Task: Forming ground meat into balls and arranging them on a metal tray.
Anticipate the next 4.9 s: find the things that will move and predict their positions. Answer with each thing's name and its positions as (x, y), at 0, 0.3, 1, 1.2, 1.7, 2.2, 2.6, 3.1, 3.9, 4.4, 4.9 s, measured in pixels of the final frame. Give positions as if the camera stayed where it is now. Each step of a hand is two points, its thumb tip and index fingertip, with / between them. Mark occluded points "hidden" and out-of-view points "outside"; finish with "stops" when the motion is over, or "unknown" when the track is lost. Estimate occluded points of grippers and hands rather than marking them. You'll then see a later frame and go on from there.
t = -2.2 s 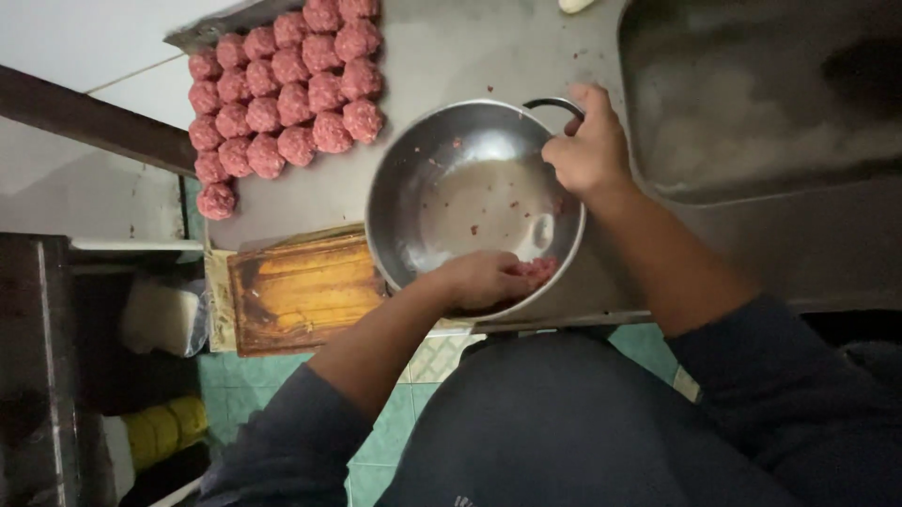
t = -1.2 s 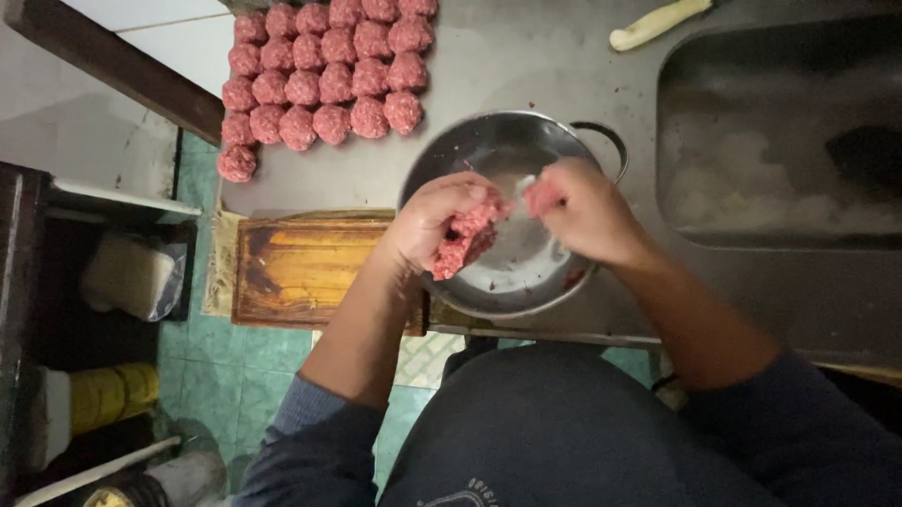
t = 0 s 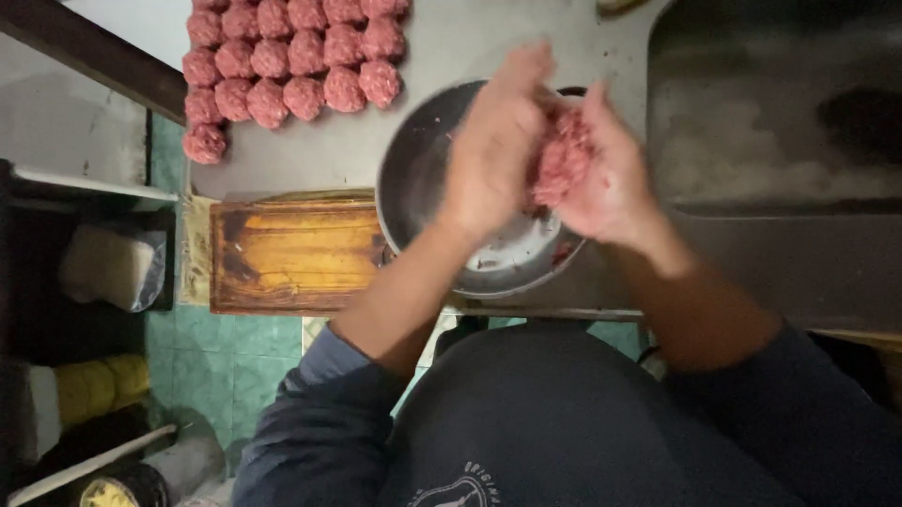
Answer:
ball of ground meat: (562, 156) (601, 145) (569, 156) (500, 185) (542, 194) (533, 199) (512, 222) (514, 229) (553, 206) (507, 185) (389, 182)
left hand: (535, 125)/(531, 71) (542, 209)/(541, 192) (491, 162)/(510, 168) (467, 152)/(508, 136) (557, 216)/(554, 178) (512, 222)/(518, 192) (498, 240)/(492, 194) (492, 249)/(482, 200) (552, 224)/(559, 183) (435, 151)/(498, 144) (376, 180)/(379, 152)
right hand: (608, 92)/(542, 112) (665, 79)/(597, 113) (621, 114)/(553, 136) (571, 160)/(511, 127) (581, 128)/(495, 138) (599, 163)/(541, 169) (559, 165)/(492, 162) (564, 167)/(511, 175) (583, 173)/(560, 172) (578, 141)/(515, 146) (495, 153)/(486, 132)

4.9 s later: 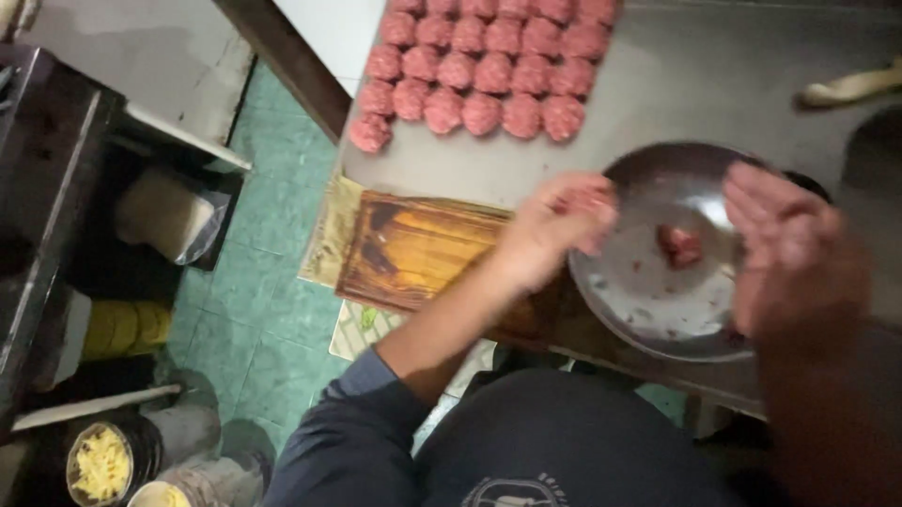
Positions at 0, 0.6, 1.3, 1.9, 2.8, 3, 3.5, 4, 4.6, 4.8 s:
steel bowl with handles: (685, 251) (685, 251) (660, 244) (656, 247) (720, 236) stops
ball of ground meat: (588, 213) (406, 128) stops
small clump of ground meat scraps: (678, 245) (678, 245) (704, 243) (746, 337) (825, 286) (801, 274) (705, 243) (736, 304) (729, 301) (726, 299)
left hand: (598, 210)/(602, 184) (344, 50)/(341, 51) (697, 261)/(714, 225) (751, 346)/(754, 331) (812, 290)/(854, 245) (799, 299)/(834, 239) (679, 240)/(702, 213) (566, 95)/(574, 90) (576, 114)/(579, 106) (570, 92)/(576, 90)
right hand: (808, 224)/(764, 197) (816, 288)/(791, 281) (784, 229)/(802, 192) (789, 230)/(840, 178) (847, 245)/(787, 232) (796, 264)/(756, 230) (711, 251)/(694, 232) (748, 319)/(743, 291) (754, 312)/(749, 279) (752, 309)/(749, 286)

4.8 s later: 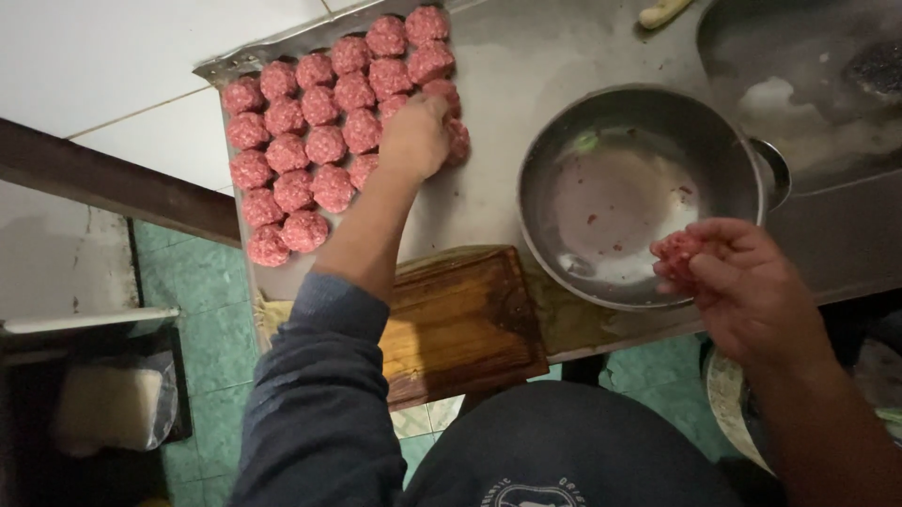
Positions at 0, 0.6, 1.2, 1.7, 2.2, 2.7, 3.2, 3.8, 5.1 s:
small clump of ground meat scraps: (678, 258) (637, 237) (639, 235) (654, 236) (618, 251) (620, 250) (646, 251) (611, 247) (645, 249)
left hand: (438, 124)/(443, 118) (615, 235)/(623, 196) (442, 167)/(437, 135) (409, 141)/(409, 135) (581, 265)/(597, 222) (445, 215)/(448, 196) (374, 160)/(365, 156) (491, 237)/(490, 221) (394, 164)/(393, 148)
right hand: (705, 254)/(690, 234) (657, 231)/(645, 209) (646, 229)/(641, 214) (659, 252)/(656, 205) (616, 247)/(597, 226) (631, 247)/(627, 227) (662, 249)/(645, 222) (633, 238)/(617, 222) (658, 244)/(643, 224)

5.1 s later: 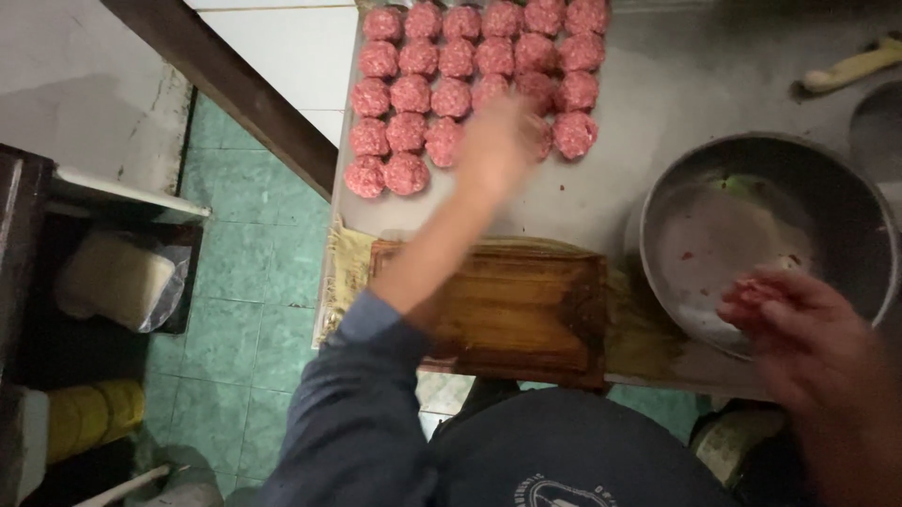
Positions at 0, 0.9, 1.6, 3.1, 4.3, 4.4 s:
small clump of ground meat scraps: (751, 301) (710, 296) (751, 296) (729, 325) (739, 321) (751, 327)
left hand: (532, 138)/(537, 123) (415, 142)/(406, 124) (367, 119)/(362, 114) (454, 72)/(450, 67) (601, 79)/(603, 56) (595, 80)/(599, 52)
right hand: (768, 301)/(758, 277) (721, 285)/(716, 277) (759, 307)/(764, 285) (754, 333)/(731, 306) (763, 317)/(743, 308) (778, 324)/(759, 313)

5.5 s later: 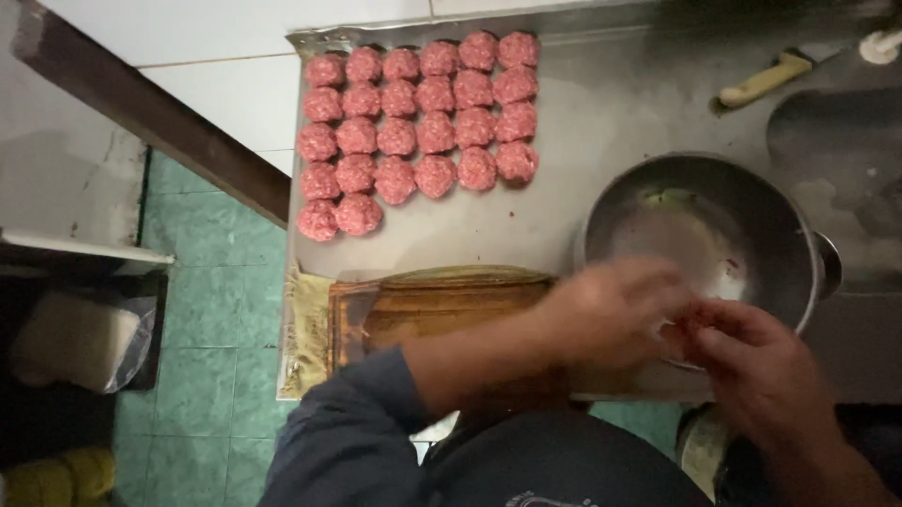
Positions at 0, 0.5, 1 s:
small clump of ground meat scraps: (686, 332) (627, 305) (604, 300)
left hand: (651, 330)/(686, 286) (603, 324)/(617, 300) (580, 304)/(588, 284)
right hand: (710, 324)/(692, 311) (630, 310)/(625, 286) (620, 298)/(606, 287)

